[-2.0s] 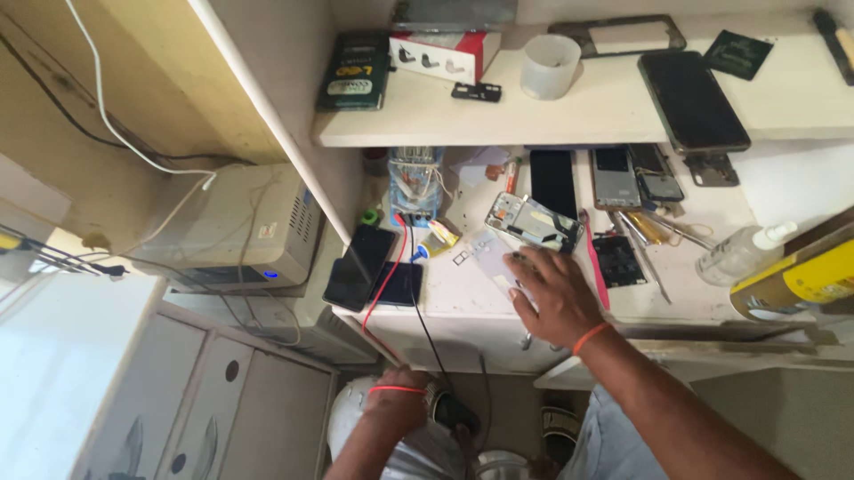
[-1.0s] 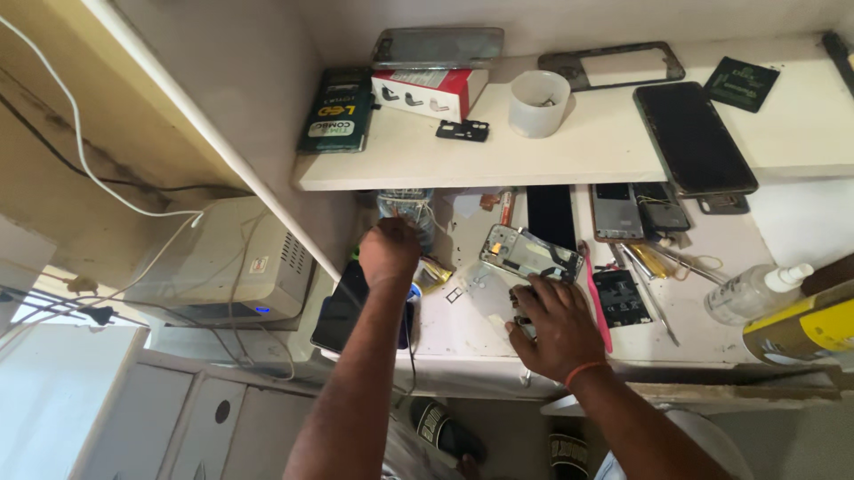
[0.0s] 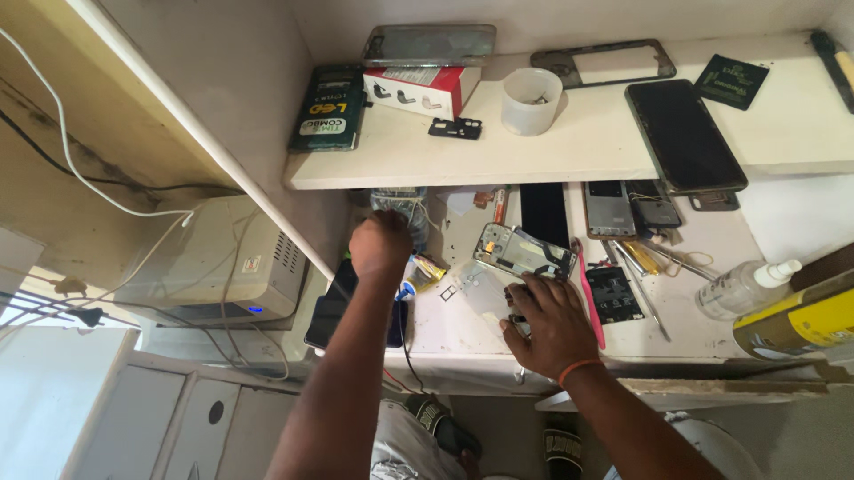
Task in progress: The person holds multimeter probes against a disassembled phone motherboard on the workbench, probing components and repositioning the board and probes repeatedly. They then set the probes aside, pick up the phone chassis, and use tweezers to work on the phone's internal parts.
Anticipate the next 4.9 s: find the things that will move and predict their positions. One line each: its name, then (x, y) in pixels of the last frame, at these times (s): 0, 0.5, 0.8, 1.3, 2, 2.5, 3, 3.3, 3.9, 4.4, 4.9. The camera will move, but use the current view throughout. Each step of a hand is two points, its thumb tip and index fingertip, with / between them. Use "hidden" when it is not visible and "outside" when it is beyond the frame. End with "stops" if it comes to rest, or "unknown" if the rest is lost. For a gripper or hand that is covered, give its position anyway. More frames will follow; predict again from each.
left hand: (400, 215)/(392, 217) (486, 325)/(474, 330) (486, 329)/(472, 336) (479, 311)/(471, 303) (501, 317)/(507, 308) (504, 333)/(507, 311) (506, 332)/(511, 311) (510, 333)/(514, 311) (513, 328)/(508, 305) stops
right hand: (506, 324)/(514, 288) (512, 328)/(525, 283) (518, 324)/(524, 294) (523, 319)/(528, 293) (522, 332)/(523, 304) (520, 334)/(509, 316) (519, 326)/(517, 318) (527, 307)/(531, 306) (524, 308)/(530, 306) (522, 310)/(526, 309) (521, 300)/(524, 292)

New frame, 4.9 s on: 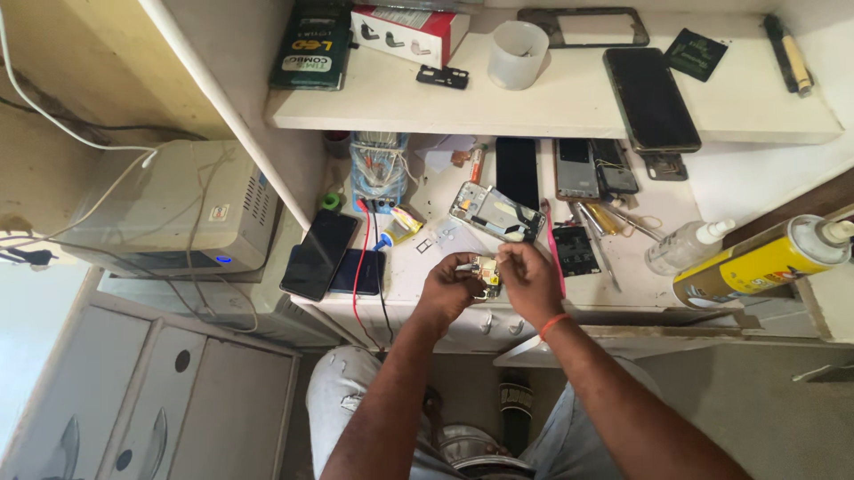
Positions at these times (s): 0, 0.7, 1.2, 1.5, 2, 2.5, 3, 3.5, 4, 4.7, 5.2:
left hand: (485, 283)/(484, 257) (486, 283)/(486, 256) (483, 256)/(485, 260) (483, 260)/(486, 263) (484, 256)/(486, 261) (488, 255)/(490, 270) (480, 247)/(480, 263) (494, 255)/(490, 266) (494, 258)/(490, 265) (492, 265)/(488, 274) (480, 253)/(477, 265)
right hand: (495, 254)/(498, 248) (489, 261)/(487, 250) (488, 261)/(487, 255) (491, 263)/(489, 259) (491, 259)/(488, 251) (488, 258)/(488, 261) stops

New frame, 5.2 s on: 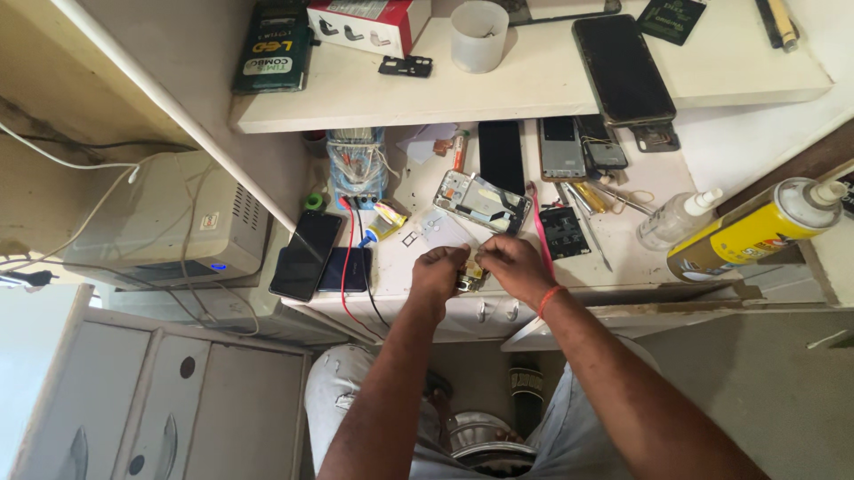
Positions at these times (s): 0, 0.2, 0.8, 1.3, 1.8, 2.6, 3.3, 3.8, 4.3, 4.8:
small phone motherboard: (471, 273) (472, 275) (477, 246) (478, 248) (487, 225) (484, 195) (471, 211) (482, 233) (494, 221) (479, 202)
open silver phone chassis: (482, 203) (482, 203) (482, 203) (482, 203) (482, 203) (482, 203) (469, 221) (473, 242) stops
left hand: (467, 244)/(466, 257) (469, 244)/(466, 256) (472, 250)/(472, 250) (472, 254)/(471, 258) (452, 234)/(444, 240) (466, 238)/(441, 219) (462, 242)/(439, 218) (447, 241)/(437, 240) stops
right hand: (473, 254)/(474, 256) (475, 260)/(478, 259) (483, 235)/(480, 237) (484, 236)/(482, 244) (503, 217)/(497, 230) (489, 178)/(501, 185) (474, 200)/(481, 202) (494, 225)/(491, 226) (508, 217)/(506, 215) (491, 207)/(494, 195)

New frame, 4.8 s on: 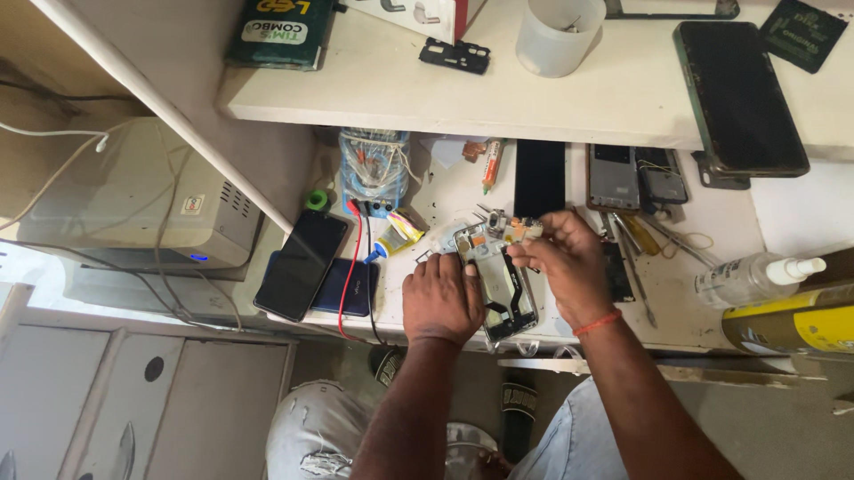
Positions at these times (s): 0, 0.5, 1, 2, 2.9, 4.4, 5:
small phone motherboard: (515, 231) (493, 225) (485, 231) (482, 237) (482, 237) (484, 241) (483, 246)
left hand: (471, 270)/(458, 270) (471, 267)/(459, 263) (472, 267)/(458, 261) (471, 266)/(459, 257) (471, 266)/(458, 257) (469, 265)/(457, 253) (466, 265)/(455, 265)
right hand: (529, 239)/(534, 224) (514, 227)/(510, 210) (509, 224)/(507, 214) (508, 223)/(501, 216) (506, 225)/(501, 218) (503, 228)/(498, 217) (502, 247)/(498, 224)

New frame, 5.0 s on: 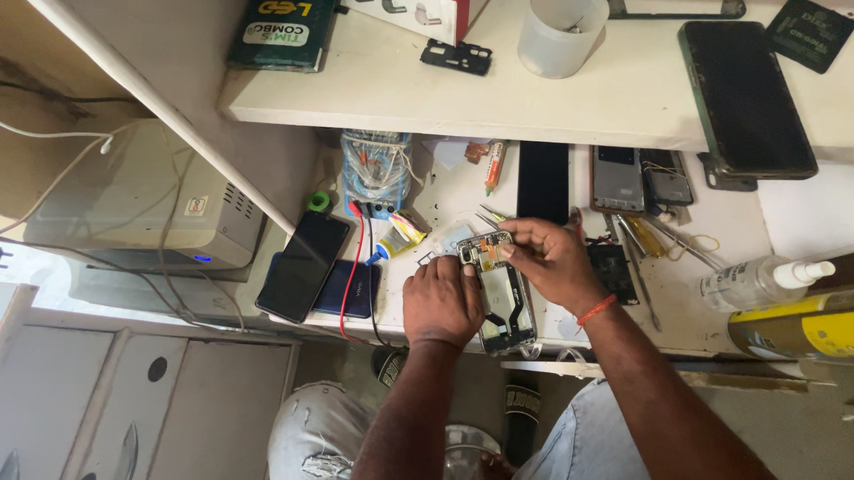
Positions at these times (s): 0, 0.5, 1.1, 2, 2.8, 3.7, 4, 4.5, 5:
right hand: (505, 251)/(500, 229) (504, 249)/(500, 228) (501, 272)/(497, 230) (502, 271)/(497, 238) (501, 266)/(504, 218) (518, 275)/(518, 230) (505, 268)/(512, 229) (504, 267)/(509, 233) (502, 273)/(493, 232)

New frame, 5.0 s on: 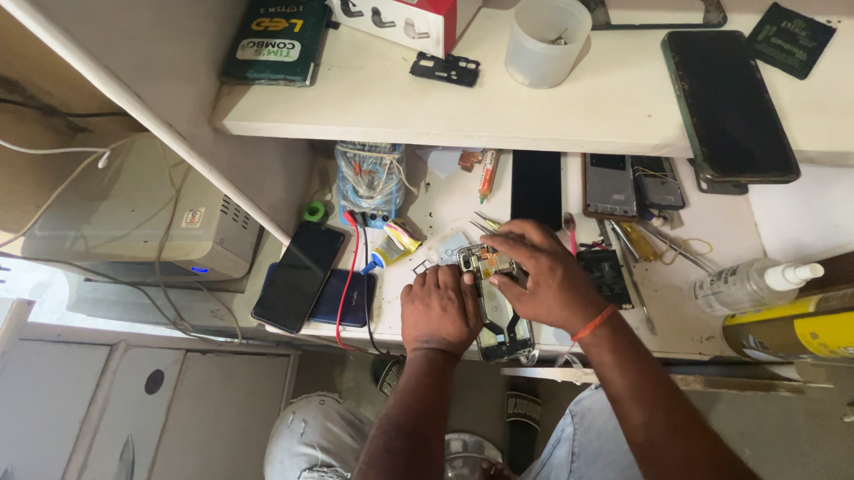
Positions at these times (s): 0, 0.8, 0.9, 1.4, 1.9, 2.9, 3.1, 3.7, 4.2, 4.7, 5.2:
small phone motherboard: (486, 261) (483, 263) (482, 264) (483, 265) (480, 266) (483, 262) (491, 262) (509, 256) (499, 262) (517, 256) (526, 247)
left hand: (468, 278)/(456, 281) (471, 279)/(459, 280) (470, 278)/(459, 280) (474, 289)/(458, 282) (479, 304)/(457, 284) (489, 308)/(460, 273) (489, 305)/(461, 269) (496, 306)/(479, 267) (493, 303)/(479, 270) (507, 305)/(481, 265) (527, 369)/(520, 303)
right hand: (494, 281)/(485, 241) (498, 256)/(495, 251) (495, 256)/(495, 248) (496, 288)/(490, 264) (497, 285)/(489, 268) (507, 274)/(493, 259) (517, 252)/(506, 242) (547, 241)/(540, 236) (534, 269)/(496, 237) (544, 262)/(547, 249) (534, 255)/(537, 239)

